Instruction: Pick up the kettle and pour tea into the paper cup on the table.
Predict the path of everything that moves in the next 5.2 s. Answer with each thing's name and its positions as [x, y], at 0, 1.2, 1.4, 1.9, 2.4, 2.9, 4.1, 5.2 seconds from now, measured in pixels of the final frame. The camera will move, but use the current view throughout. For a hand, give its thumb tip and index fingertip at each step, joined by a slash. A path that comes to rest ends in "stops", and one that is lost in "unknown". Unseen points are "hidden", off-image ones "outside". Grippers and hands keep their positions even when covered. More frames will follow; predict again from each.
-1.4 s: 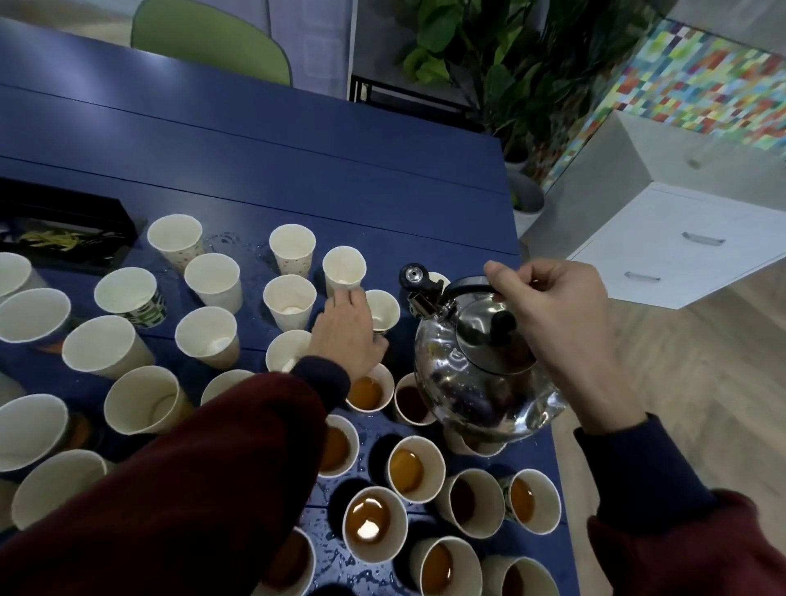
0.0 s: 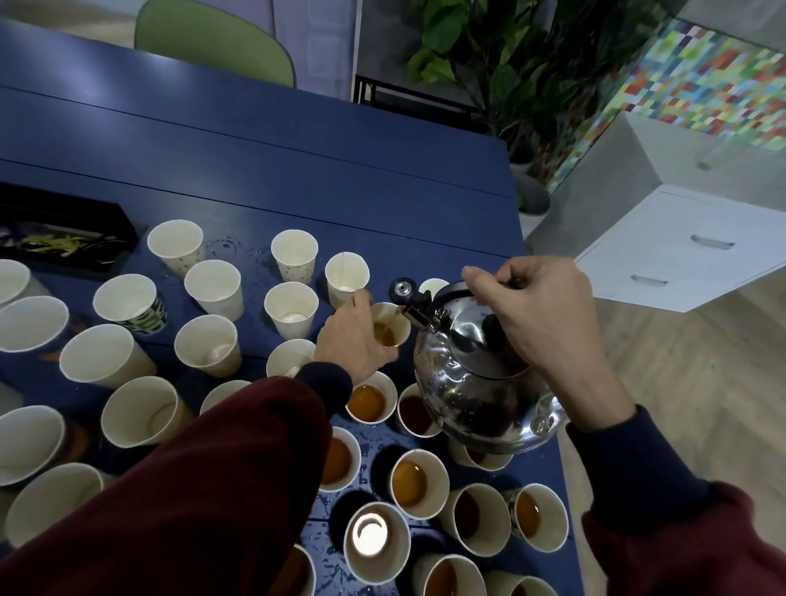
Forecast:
stainless steel kettle: [485, 375] [543, 353] [551, 347] [555, 347] [584, 444] outside [560, 418] [461, 491]
green patterned paper cup: [388, 326] hidden hidden [382, 342] stops
green patterned paper cup: [434, 289] [434, 289] [454, 297] [460, 288] [428, 374] [370, 518] [450, 303] hidden
left hand: [398, 350]/[371, 309] [437, 315]/[422, 278] [438, 327]/[437, 270] [450, 317]/[442, 276] [441, 388]/[420, 319] [415, 493]/[393, 407] [448, 328]/[432, 288] [496, 370]/[498, 429]
right hand: [469, 262]/[490, 305] [593, 246]/[585, 291] [592, 246]/[586, 288] [574, 249]/[580, 292] [565, 304]/[596, 360] [535, 443]/[590, 519] [651, 306]/[608, 350] [526, 351]/[460, 378]

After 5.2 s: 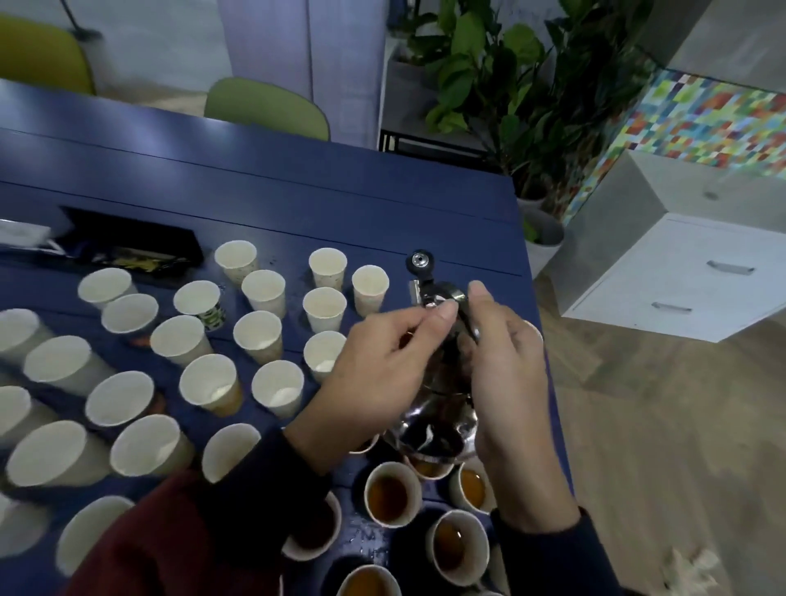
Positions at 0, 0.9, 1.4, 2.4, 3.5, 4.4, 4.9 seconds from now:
stainless steel kettle: [436, 387] [148, 262] [161, 264] [38, 368] [28, 417] [175, 282] [192, 239]
white paper cup: [370, 289] [370, 289] [363, 286] [282, 359] [265, 396] [348, 273] [352, 287]
left hand: [455, 299]/[463, 349] [172, 153]/[158, 195] [184, 170]/[179, 208] [103, 226]/[80, 263] [152, 290]/[110, 311] [224, 168]/[196, 195] [224, 147]/[200, 172]
right hand: [471, 282]/[438, 319] [351, 291]/[376, 271] [343, 302]/[370, 272] [244, 380]/[291, 332] [240, 418]/[273, 366] [327, 271]/[360, 251] [342, 297]/[355, 269]

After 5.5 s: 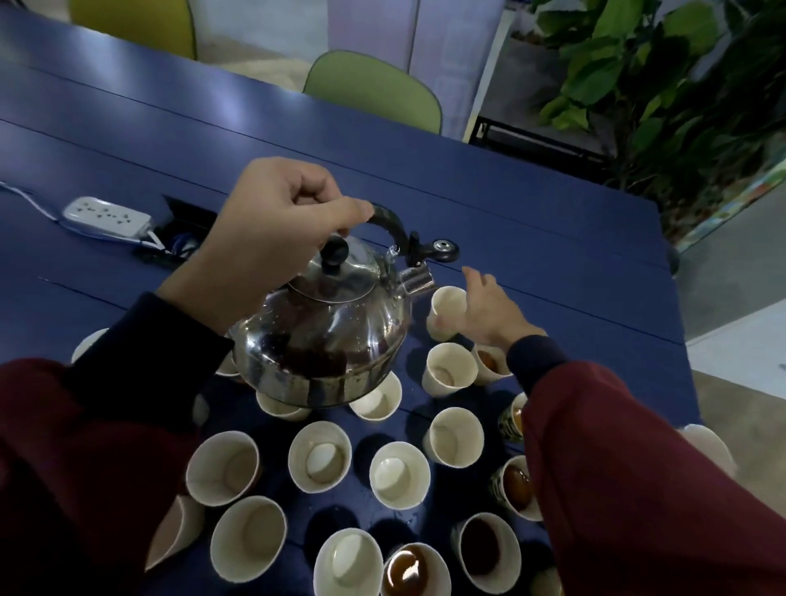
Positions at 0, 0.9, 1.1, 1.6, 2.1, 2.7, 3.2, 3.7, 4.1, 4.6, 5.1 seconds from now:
stainless steel kettle: [322, 327] [136, 420] [55, 503] outside [50, 539] [212, 330] [248, 323] [233, 347] [189, 391] [67, 512] [90, 571]
white paper cup: [446, 312] [367, 365] [335, 417] [311, 473] [342, 454] [433, 300] [430, 314] stops
white paper cup: [448, 370] [448, 370] [448, 370] [448, 370] [448, 370] [448, 370] [448, 370] [435, 351] [388, 379] [334, 465] [339, 515]
left hand: [372, 200]/[339, 236] [265, 260]/[213, 286] [217, 327]/[152, 348] [171, 406]/[93, 430] [158, 335]/[125, 364] [262, 206]/[230, 237] [303, 210]/[274, 239] [288, 231]/[258, 257] [267, 231]/[231, 266] [189, 340]/[151, 361] [257, 423]/[199, 433]
right hand: [429, 320]/[465, 271] [348, 386]/[369, 319] [307, 431]/[339, 370] [282, 508]/[322, 431] [302, 473]/[361, 418] [417, 312]/[445, 281] [404, 327]/[456, 292] [428, 370]/[444, 333] [377, 387]/[413, 357] [315, 483]/[361, 438] [313, 521]/[364, 458]

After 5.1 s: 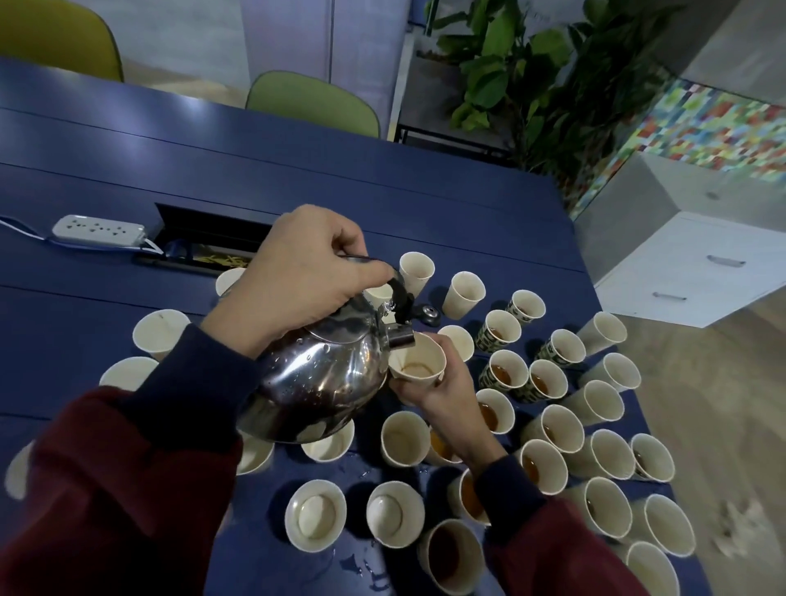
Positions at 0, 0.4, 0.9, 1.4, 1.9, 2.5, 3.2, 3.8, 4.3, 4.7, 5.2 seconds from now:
stainless steel kettle: [316, 366] [376, 374] [393, 367] [386, 351] [362, 288] [371, 306] [404, 338] [408, 343] [395, 340] [401, 341] [413, 343]
white paper cup: [416, 360] [455, 359] [463, 357] [470, 323] [431, 299] [432, 309] stops
white paper cup: [456, 343] [456, 343] [456, 343] [456, 343] [456, 343] [451, 345] [471, 337] [474, 336] [462, 338] [465, 338] [474, 330]
left hand: [396, 266]/[362, 281] [458, 280]/[423, 294] [474, 279]/[441, 290] [433, 241]/[411, 262] [379, 194]/[365, 217] [390, 211]/[374, 233] [450, 244]/[421, 261] [470, 258]/[440, 272] [470, 263]/[441, 276] [474, 262]/[450, 274] [456, 239]/[433, 258]
right hand: [391, 385]/[414, 341] [430, 383]/[451, 343] [442, 378]/[461, 340] [454, 336]/[467, 308] [425, 307]/[433, 290] [453, 341]/[457, 310] [460, 348]/[481, 313] [457, 347]/[483, 307] [450, 351]/[470, 311] [452, 351]/[472, 313] [464, 332]/[488, 304]

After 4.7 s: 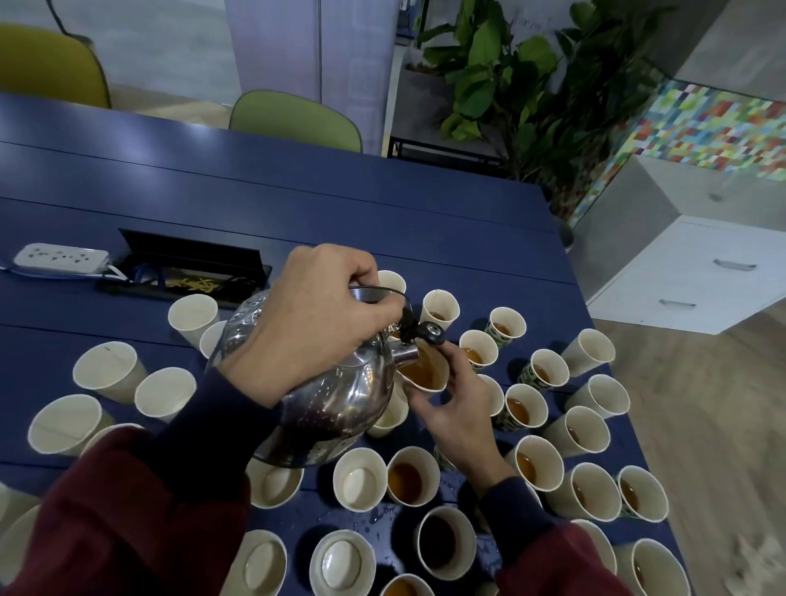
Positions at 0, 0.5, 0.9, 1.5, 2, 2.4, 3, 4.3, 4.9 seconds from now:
stainless steel kettle: [313, 387] [325, 390] [296, 388] [285, 415] [269, 418] [268, 420] [270, 418] [132, 522] [70, 541]
white paper cup: [422, 367] [438, 357] [421, 372] [428, 371] stops
white paper cup: [389, 413] [389, 413] [389, 413] [383, 406] [381, 394] [384, 389] [384, 394] [378, 402] [378, 402]
white paper cup: [360, 479] [360, 479] [360, 479] [360, 479] [360, 479] [360, 479] [360, 479] [345, 475] [301, 475]
left hand: [401, 293]/[371, 308] [374, 270]/[351, 291] [343, 275]/[318, 296] [332, 301]/[306, 324] [341, 314]/[314, 334] [350, 320]/[320, 338] [346, 316]/[318, 336] [216, 391]/[183, 408] [204, 418]/[158, 431]
right hand: [403, 383]/[426, 341] [421, 360]/[448, 329] [408, 379]/[428, 343] [363, 427]/[395, 384] [364, 415]/[384, 376] [367, 408]/[382, 369] [366, 406]/[385, 376] [332, 492]/[349, 433] [269, 486]/[309, 441]

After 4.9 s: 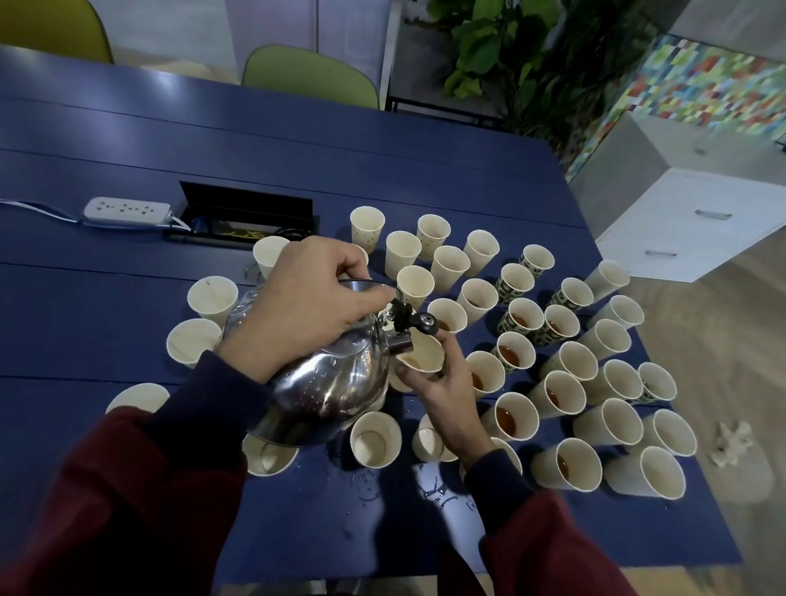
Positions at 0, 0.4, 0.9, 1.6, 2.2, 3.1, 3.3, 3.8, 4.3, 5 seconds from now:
stainless steel kettle: [313, 371] [306, 361] [327, 353] [353, 354] [328, 362] [462, 387] [537, 407] [596, 415] [603, 436] [610, 444]
white paper cup: [420, 356] [412, 351] [421, 346] [437, 346] [415, 360] hidden hidden [450, 377] stops
white paper cup: [432, 441] [432, 441] [432, 441] [432, 441] [432, 441] [432, 441] [432, 441] [437, 432] [450, 407] [452, 404]
left hand: [392, 287]/[360, 298] [395, 286]/[363, 295] [411, 277]/[380, 288] [402, 260]/[377, 276] [376, 258]/[350, 277] [510, 314]/[500, 298] [579, 323]/[555, 304] [441, 469]/[436, 396] [467, 434]/[448, 393] [468, 433]/[454, 389]
right hand: [396, 365]/[418, 335] [393, 370]/[416, 328] [399, 360]/[423, 324] [415, 353]/[443, 329] [401, 365]/[431, 347] [469, 296]/[465, 322] [524, 314]/[516, 330] [624, 327]/[611, 371] [587, 343]/[614, 389] [572, 361]/[575, 385]

